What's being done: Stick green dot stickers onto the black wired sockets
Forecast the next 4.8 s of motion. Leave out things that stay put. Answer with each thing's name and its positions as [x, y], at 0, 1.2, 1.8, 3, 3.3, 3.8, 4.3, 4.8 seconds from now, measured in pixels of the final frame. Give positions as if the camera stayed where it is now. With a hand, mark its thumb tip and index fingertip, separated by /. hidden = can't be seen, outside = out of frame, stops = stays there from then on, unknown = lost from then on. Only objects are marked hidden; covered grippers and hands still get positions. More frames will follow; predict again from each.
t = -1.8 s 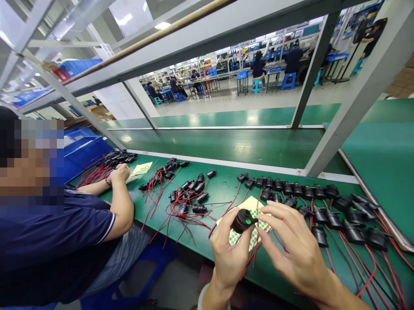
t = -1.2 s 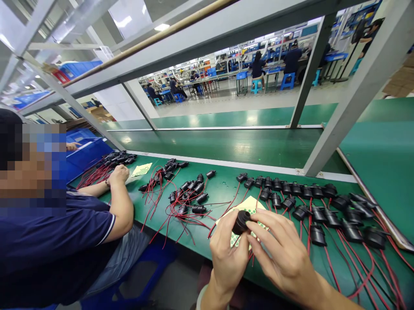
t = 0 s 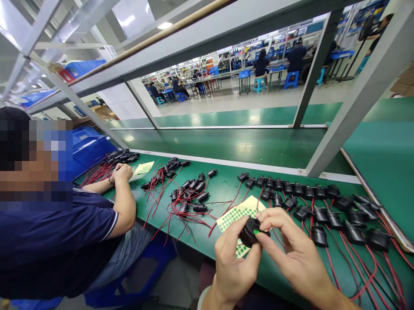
black socket with red wires: [250, 232] [250, 232] [256, 228] [295, 220] [285, 215] [267, 206] stops
left hand: [256, 240]/[251, 219] [253, 240]/[251, 221] [265, 239]/[255, 225] [250, 220]/[246, 210] [250, 214]/[248, 208] [242, 211]/[247, 207] [237, 210]/[239, 208] [232, 213]/[234, 213]
right hand: [259, 233]/[261, 234] [263, 240]/[253, 235] [265, 258]/[263, 226] [295, 232]/[293, 214] [280, 218]/[276, 212] [254, 210]/[248, 208] [246, 211]/[245, 210] [238, 211]/[237, 209]

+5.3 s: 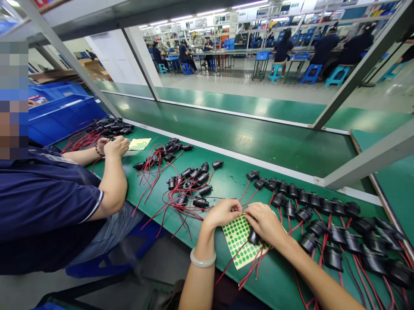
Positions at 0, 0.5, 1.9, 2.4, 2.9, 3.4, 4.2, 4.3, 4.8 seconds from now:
black socket with red wires: hidden hidden [232, 170] [273, 236] [274, 241] [272, 242] [272, 251] [272, 250] [274, 248]
yellow sheet of green dot stickers: [245, 236] [248, 237] [309, 291] stops
left hand: [241, 215]/[242, 217] [242, 213]/[242, 216] [240, 174]/[235, 166] [271, 229]/[277, 220] [271, 233]/[279, 227] [267, 233]/[275, 225] [268, 241]/[279, 233] [268, 242]/[279, 233] [267, 239]/[277, 231]
right hand: [244, 216]/[245, 216] [244, 215]/[245, 215] [288, 217]/[282, 214] [297, 253]/[291, 259] [293, 252]/[290, 258] [292, 253]/[289, 259] [299, 268]/[286, 268] [301, 270]/[285, 267] [298, 266]/[285, 261]

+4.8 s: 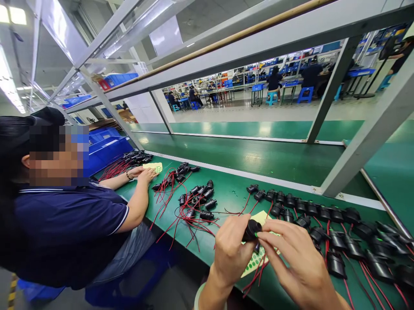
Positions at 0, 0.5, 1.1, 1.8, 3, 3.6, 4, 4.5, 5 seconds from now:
black socket with red wires: [252, 231] [254, 237] [255, 240] [254, 243] [258, 247] [259, 249] [266, 251] [282, 273] [275, 274]
green dot sticker: [256, 234] [258, 238] [260, 243] [260, 243] [261, 249] [261, 249] [262, 241] [278, 255] hidden
left hand: [250, 228]/[255, 219] [255, 237]/[261, 226] [261, 238]/[263, 230] [256, 245]/[264, 234] [265, 249]/[268, 236] [266, 259]/[269, 239] [290, 273]/[266, 231] [281, 283]/[280, 259] [276, 282]/[277, 265]
right hand: [268, 241]/[257, 237] [276, 253]/[260, 245] [282, 255]/[271, 251] [270, 252]/[264, 249] [277, 260]/[274, 247] [270, 259]/[263, 236] [272, 263]/[267, 234] [283, 297]/[273, 245] [275, 299]/[270, 249]

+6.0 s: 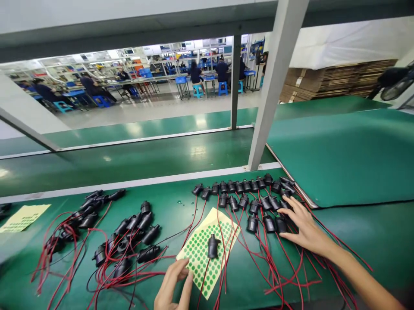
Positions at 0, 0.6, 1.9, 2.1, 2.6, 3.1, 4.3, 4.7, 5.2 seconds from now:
black socket with red wires: [146, 209] [146, 209] [146, 209] [146, 209] [146, 209] [145, 210] [207, 291] [206, 298] [205, 309]
left hand: [191, 272]/[190, 260] [201, 257]/[200, 243] [196, 243]/[195, 229] [196, 243]/[195, 229] [156, 254]/[158, 246] [150, 212]/[144, 214] outside/[209, 265] outside/[211, 270] outside/[211, 279]
right hand: [280, 227]/[278, 212] [223, 225]/[221, 228] [200, 238]/[199, 241] [200, 238]/[200, 242] [206, 233]/[208, 237] [217, 234]/[218, 239] [219, 289]/[222, 306] [219, 283]/[215, 298] [215, 295]/[212, 296]

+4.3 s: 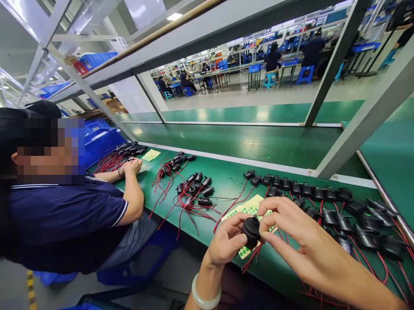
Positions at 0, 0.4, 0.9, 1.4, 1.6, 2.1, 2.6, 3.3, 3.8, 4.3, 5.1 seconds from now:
black socket with red wires: [252, 232] [252, 232] [250, 237] [247, 236] [247, 236] [250, 236] [252, 240] [250, 246] [255, 245] [253, 237] [245, 170]
green dot sticker: hidden hidden [257, 237] [257, 237] [257, 237] [257, 236] [256, 238] [252, 241] [259, 240] [253, 229] hidden
left hand: [247, 238]/[255, 220] [249, 241]/[257, 222] [248, 246]/[257, 226] [244, 244]/[254, 223] [245, 246]/[253, 224] [247, 246]/[255, 224] [246, 247]/[259, 229] [239, 244]/[259, 242] [246, 246]/[262, 238] [245, 235]/[267, 233] [224, 224]/[222, 217]
right hand: [265, 231]/[266, 241] [266, 229]/[261, 234] [262, 231]/[260, 230] [267, 241]/[252, 238] [264, 239]/[252, 238] [271, 246]/[259, 243] [275, 251]/[259, 242] [272, 261]/[260, 247] [276, 261]/[263, 244] [261, 258]/[259, 219] [240, 174]/[242, 160]

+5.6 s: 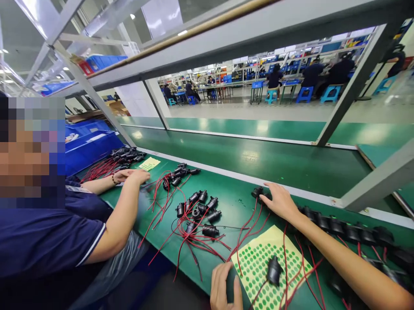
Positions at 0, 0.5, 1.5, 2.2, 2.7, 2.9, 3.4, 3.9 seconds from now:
yellow sheet of green dot stickers: [268, 270] [268, 270] [275, 281] [274, 279] [273, 281] [273, 282] [278, 284] [278, 284]
left hand: [230, 275]/[231, 265] [247, 279]/[251, 268] [258, 249]/[262, 245] [264, 249]/[264, 238] [263, 250]/[264, 237] [260, 249]/[262, 236] [216, 220]/[217, 213] [203, 204]/[196, 186]
right hand: [260, 193]/[261, 186] [284, 249]/[279, 251] [271, 249]/[267, 248] [267, 250]/[269, 251] [269, 250]/[270, 256] [273, 252]/[273, 259] [291, 253]/[292, 261] [306, 258]/[307, 267]

